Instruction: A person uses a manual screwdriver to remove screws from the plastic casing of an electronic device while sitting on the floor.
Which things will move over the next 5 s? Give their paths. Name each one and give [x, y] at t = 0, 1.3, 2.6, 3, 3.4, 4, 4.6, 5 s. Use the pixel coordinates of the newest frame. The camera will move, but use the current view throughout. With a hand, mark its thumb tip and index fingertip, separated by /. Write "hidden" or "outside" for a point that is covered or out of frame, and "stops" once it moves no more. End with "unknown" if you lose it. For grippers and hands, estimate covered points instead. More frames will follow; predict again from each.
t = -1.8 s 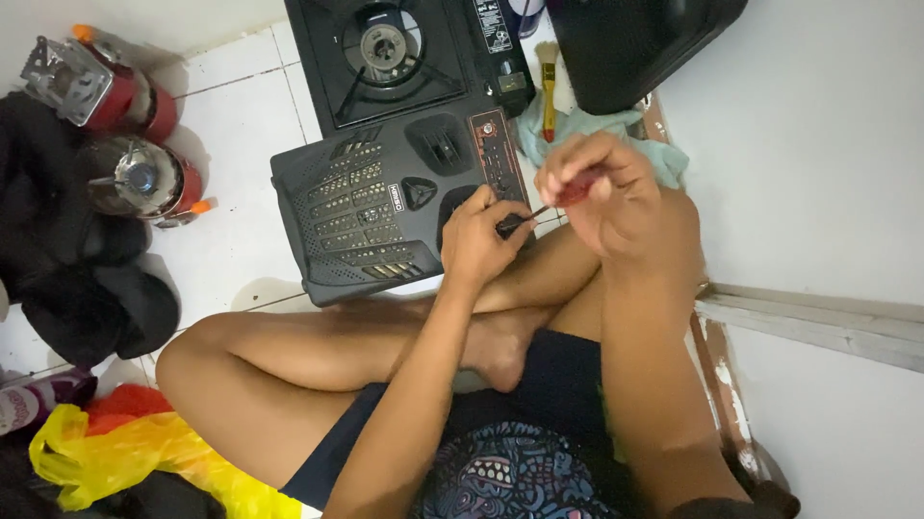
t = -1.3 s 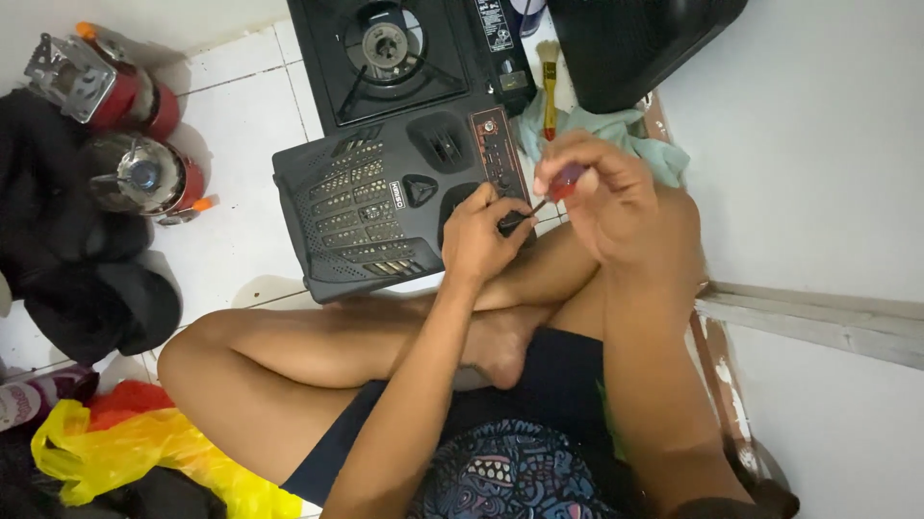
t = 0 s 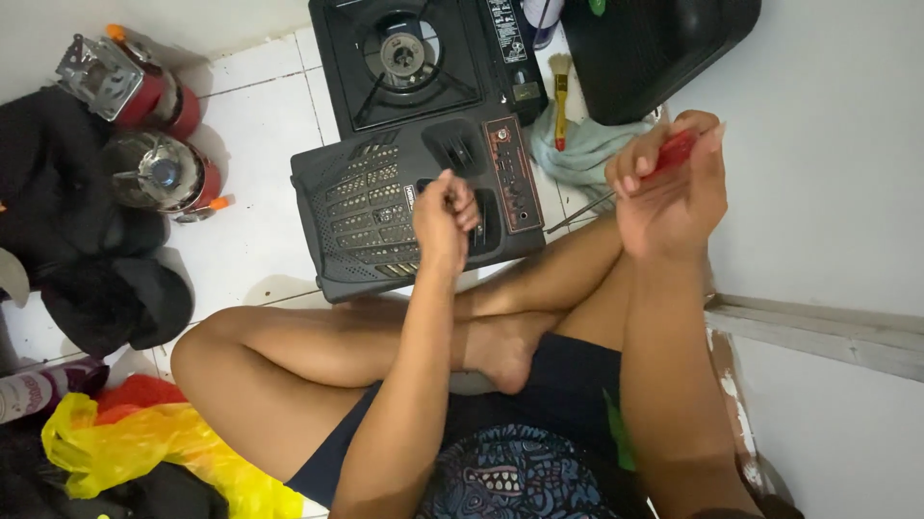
red-handled screwdriver: [642, 174] [531, 50] [523, 44] [506, 50] [508, 55] [493, 66] [497, 69] [495, 55]
left hand: [445, 171]/[458, 200] [498, 142]/[480, 118] stops
right hand: [720, 135]/[685, 129] outside/[542, 0] outside/[515, 23] outside/[486, 11] [528, 10]/[505, 27] [480, 30]/[500, 20] [485, 30]/[508, 5] [501, 16]/outside

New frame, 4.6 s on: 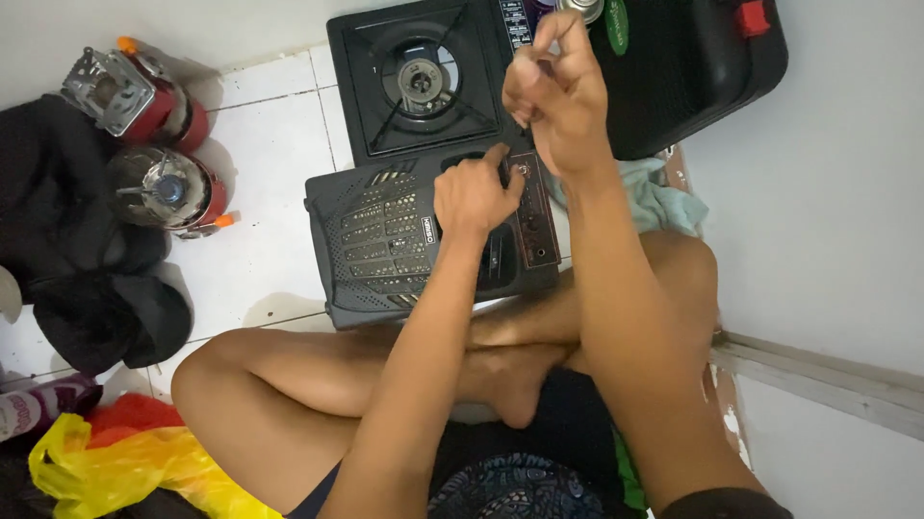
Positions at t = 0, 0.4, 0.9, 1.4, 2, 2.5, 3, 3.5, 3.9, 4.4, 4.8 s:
red-handled screwdriver: [528, 107] [528, 95] [538, 87] [537, 102] [546, 81] [533, 84] [523, 88] [529, 83] [533, 85] [524, 90] [525, 96]
right hand: [519, 71]/[543, 48] [539, 61]/[517, 41] [559, 46]/[552, 33] [551, 51]/[560, 46] [575, 40]/[552, 32] [556, 35]/[527, 23] [531, 47]/[527, 39] [520, 61]/[537, 48] [554, 43]/[518, 40] [527, 54]/[518, 36] [523, 68]/[534, 63]

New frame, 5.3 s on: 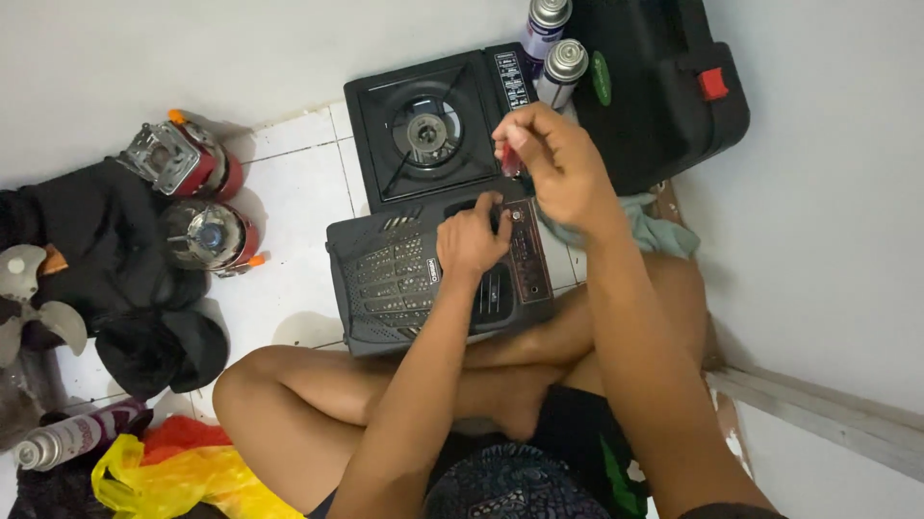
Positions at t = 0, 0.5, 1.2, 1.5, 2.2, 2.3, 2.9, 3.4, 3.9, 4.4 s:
red-handled screwdriver: [510, 163] [511, 171] [518, 172] [531, 160] [521, 164] [520, 165] [514, 174] [507, 178] [496, 167] [489, 180]
right hand: [509, 129]/[495, 145] [504, 153]/[518, 138] [519, 139]/[530, 136] [555, 121]/[515, 147] [544, 124]/[514, 146] [532, 136]/[531, 136] [518, 128]/[495, 149] [507, 148]/[520, 166] [501, 115]/[496, 130] [482, 151]/[475, 172]

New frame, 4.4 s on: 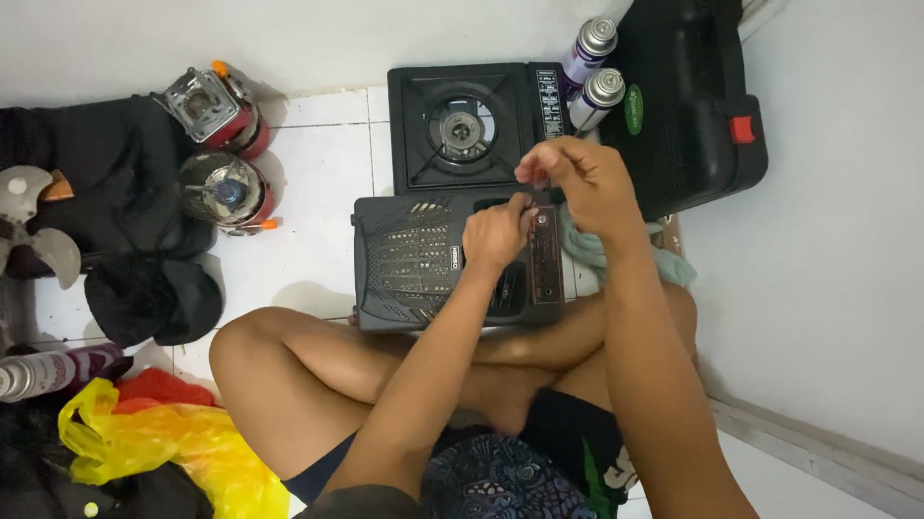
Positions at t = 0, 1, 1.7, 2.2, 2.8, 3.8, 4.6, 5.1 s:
red-handled screwdriver: [539, 179] [583, 166] [672, 231] [681, 344] [659, 337] [659, 335] [657, 331] [640, 334]
left hand: [527, 215]/[523, 208] [527, 215]/[524, 208] [517, 200]/[513, 195] [304, 246]/[310, 247] [336, 282]/[341, 280] [337, 272]/[342, 270] [339, 277]/[341, 268] [352, 258]/[346, 252]
right hand: [539, 150]/[524, 170] [616, 130]/[583, 132] [689, 195]/[690, 183] [729, 316]/[716, 297] [693, 302]/[690, 301] [693, 296]/[681, 294] [691, 292]/[681, 290] [648, 287]/[649, 279]

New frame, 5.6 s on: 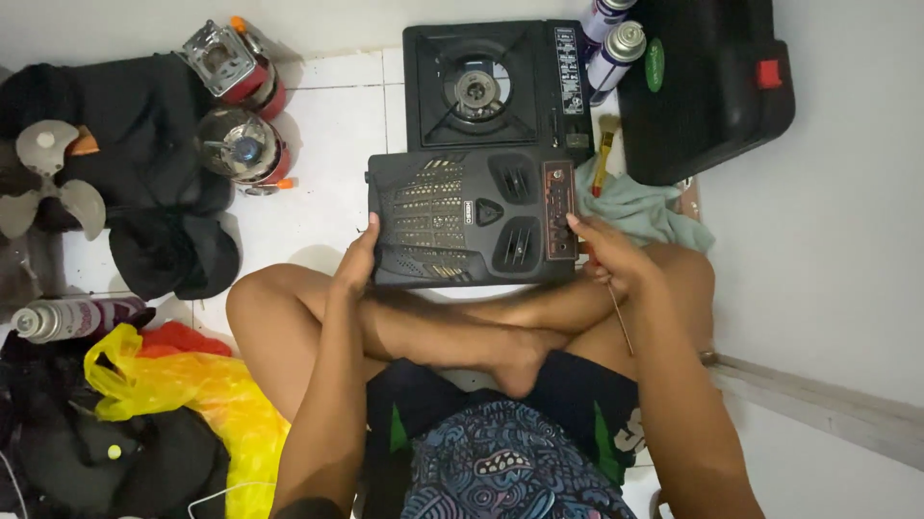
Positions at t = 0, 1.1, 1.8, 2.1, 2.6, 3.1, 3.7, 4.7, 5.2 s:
red-handled screwdriver: [608, 285] hidden [598, 196] [607, 214] [696, 322] [666, 332] [620, 331] [610, 217] [577, 150]
black plastic portable speaker: [472, 216] [492, 216] [483, 237] [491, 235] [494, 237] [500, 234] [501, 243] [488, 219] [487, 219]
left hand: [376, 208]/[377, 229] [414, 189]/[388, 177] [392, 218]/[372, 202] [400, 212]/[380, 196] [412, 243]/[382, 204] [493, 215]/[493, 185] [427, 214]/[402, 177] [412, 234]/[376, 192] [404, 173]/[392, 175]
right hand: [568, 218]/[577, 220] [565, 193]/[596, 166] [573, 215]/[599, 196] [583, 217]/[600, 204] [680, 299]/[696, 306] [669, 329]/[663, 325] [613, 352]/[607, 333] [585, 220]/[609, 251] [572, 150]/[581, 175]

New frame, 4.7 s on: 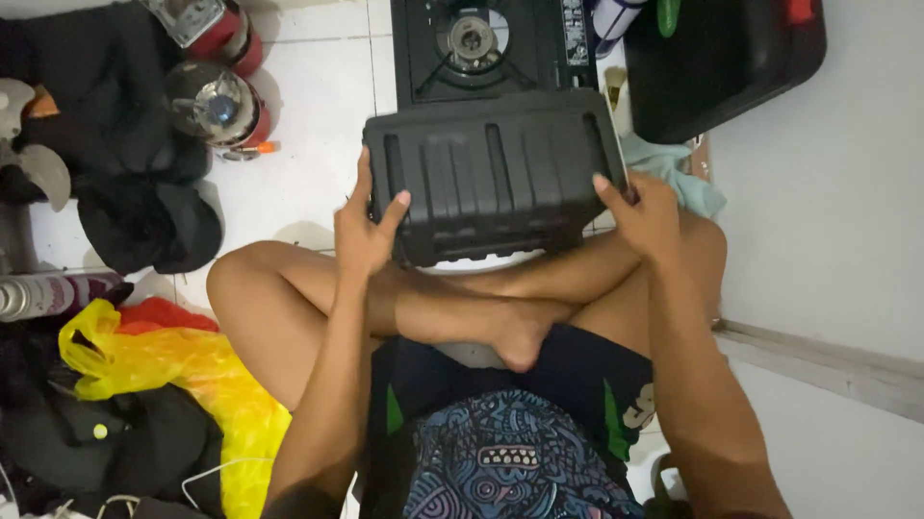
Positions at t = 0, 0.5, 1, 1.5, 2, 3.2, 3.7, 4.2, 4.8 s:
red-handled screwdriver: [624, 173] [590, 97] [574, 84] [574, 79] [554, 97] [639, 291] [628, 286] [633, 275] [623, 277]
black plastic portable speaker: [491, 176] [489, 178] [492, 165] [489, 161] [470, 170] [483, 195] stops
left hand: [407, 194]/[365, 147] [395, 126]/[383, 129] [384, 116]/[393, 127] [382, 99]/[386, 131] [380, 120]/[350, 123] [593, 192]/[585, 135] [598, 187]/[588, 128] stops
right hand: [596, 177]/[621, 211] [584, 97]/[593, 127] [561, 81]/[580, 95] [555, 71]/[575, 86] [536, 90]/[560, 95] [639, 294]/[658, 284] [622, 291]/[637, 281] [629, 279]/[646, 267] [621, 287]/[631, 270]

